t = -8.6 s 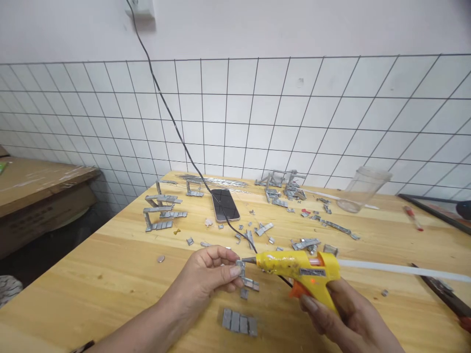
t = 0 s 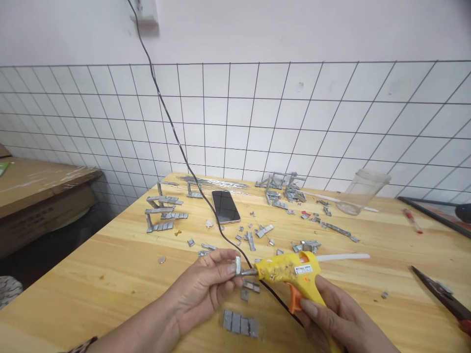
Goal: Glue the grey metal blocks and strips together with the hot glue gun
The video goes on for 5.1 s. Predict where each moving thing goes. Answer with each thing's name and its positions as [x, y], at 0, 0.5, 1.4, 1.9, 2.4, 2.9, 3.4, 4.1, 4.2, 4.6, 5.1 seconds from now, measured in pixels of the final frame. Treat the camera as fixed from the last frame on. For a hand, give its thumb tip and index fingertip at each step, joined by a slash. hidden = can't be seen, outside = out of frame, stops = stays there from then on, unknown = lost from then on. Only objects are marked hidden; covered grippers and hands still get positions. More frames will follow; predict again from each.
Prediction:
left hand: [238, 268]/[237, 256] [245, 274]/[243, 258] [248, 277]/[245, 256] [254, 284]/[248, 263] [253, 284]/[246, 263] [251, 283]/[244, 262] [251, 283]/[245, 261] [250, 283]/[245, 259] [250, 282]/[242, 259] [251, 285]/[241, 264] [251, 285]/[240, 264]

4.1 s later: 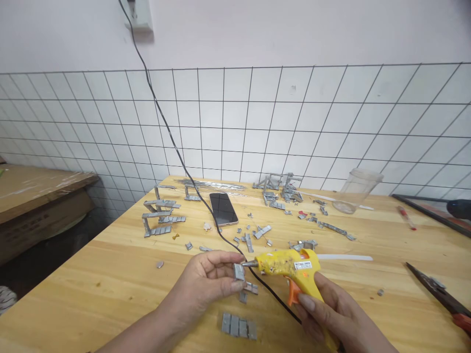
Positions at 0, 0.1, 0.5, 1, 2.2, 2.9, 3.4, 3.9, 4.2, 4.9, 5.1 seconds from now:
right hand: [295, 288]/[292, 291] [295, 290]/[293, 294] [292, 289]/[298, 296] [292, 292]/[299, 300] [291, 293]/[295, 300] [289, 293]/[291, 297] [289, 294]/[287, 294] [293, 291]/[294, 300] [291, 294]/[287, 288] [291, 292]/[294, 301] [291, 296]/[295, 308]

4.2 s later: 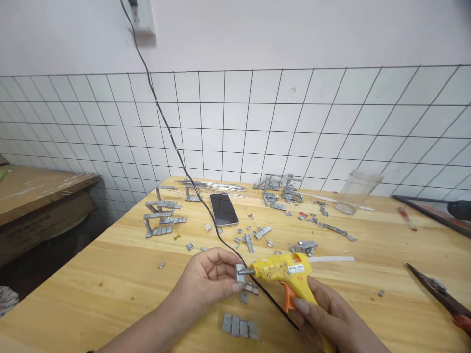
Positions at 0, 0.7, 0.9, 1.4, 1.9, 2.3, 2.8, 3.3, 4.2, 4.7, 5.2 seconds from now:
yellow hot glue gun: [288, 272] [288, 272] [290, 272] [318, 252] [312, 251] [321, 249] stops
small grey metal block: [241, 274] [240, 274] [239, 271] [238, 266] [251, 288] [259, 303] [261, 309] [263, 316] [265, 332] stops
left hand: [248, 288]/[240, 267] [246, 288]/[239, 267] [246, 285]/[238, 264] [244, 279]/[236, 260] [258, 303]/[251, 279] [264, 321]/[257, 293] [266, 325]/[261, 301] [267, 325]/[258, 293] [239, 331]/[248, 330] [243, 328]/[249, 330] [250, 332]/[256, 328]
right hand: [291, 294]/[287, 289] [291, 293]/[294, 301] [290, 297]/[294, 308] [315, 260]/[315, 275] [310, 260]/[317, 273] [330, 254]/[331, 272] [275, 327]/[273, 306] [268, 335]/[271, 323] [273, 345]/[261, 330] [268, 337]/[262, 331] [268, 333]/[262, 331]

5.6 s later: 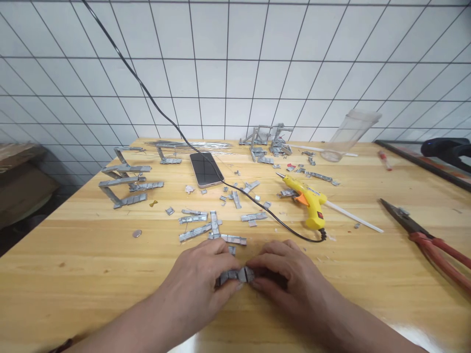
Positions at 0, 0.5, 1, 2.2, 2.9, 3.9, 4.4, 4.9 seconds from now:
left hand: [235, 279]/[244, 279] [235, 278]/[241, 285] [236, 276]/[241, 287] [217, 285]/[229, 283] [227, 279]/[233, 286] [226, 280]/[241, 273] [224, 287]/[232, 282] [231, 281]/[234, 287]
right hand: [253, 276]/[247, 277] [252, 275]/[245, 276] [252, 276]/[246, 281] [257, 280]/[248, 272] [255, 275]/[247, 279] [253, 279]/[245, 279] [252, 294]/[245, 282] [251, 283]/[246, 283]

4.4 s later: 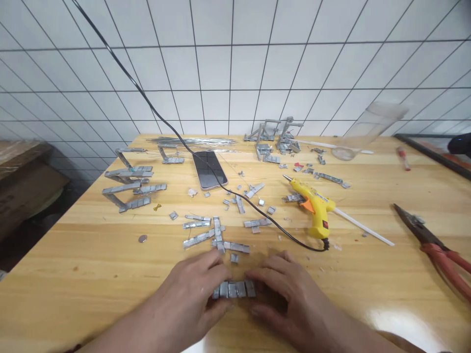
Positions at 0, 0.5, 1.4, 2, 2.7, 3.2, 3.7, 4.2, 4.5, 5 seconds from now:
yellow hot glue gun: [316, 202] [316, 202] [313, 201] [314, 202] [301, 200] [299, 201] [386, 178] [339, 218] [318, 249] [321, 281]
row of joined grey metal blocks: [230, 290] [233, 290] [237, 289] [240, 291] [236, 288] [237, 288] [236, 288] [236, 289] [239, 289] [240, 289]
left hand: [227, 296]/[235, 291] [234, 290]/[237, 295] [232, 288]/[240, 285] [239, 291]/[243, 294] stops
right hand: [254, 303]/[248, 291] [254, 292]/[249, 291] [319, 212]/[331, 214] [305, 216]/[323, 233] [314, 208]/[311, 216] [306, 212]/[297, 217] [342, 204]/[342, 191] [324, 246]/[330, 251] [319, 277]/[315, 275] [323, 296]/[303, 278]

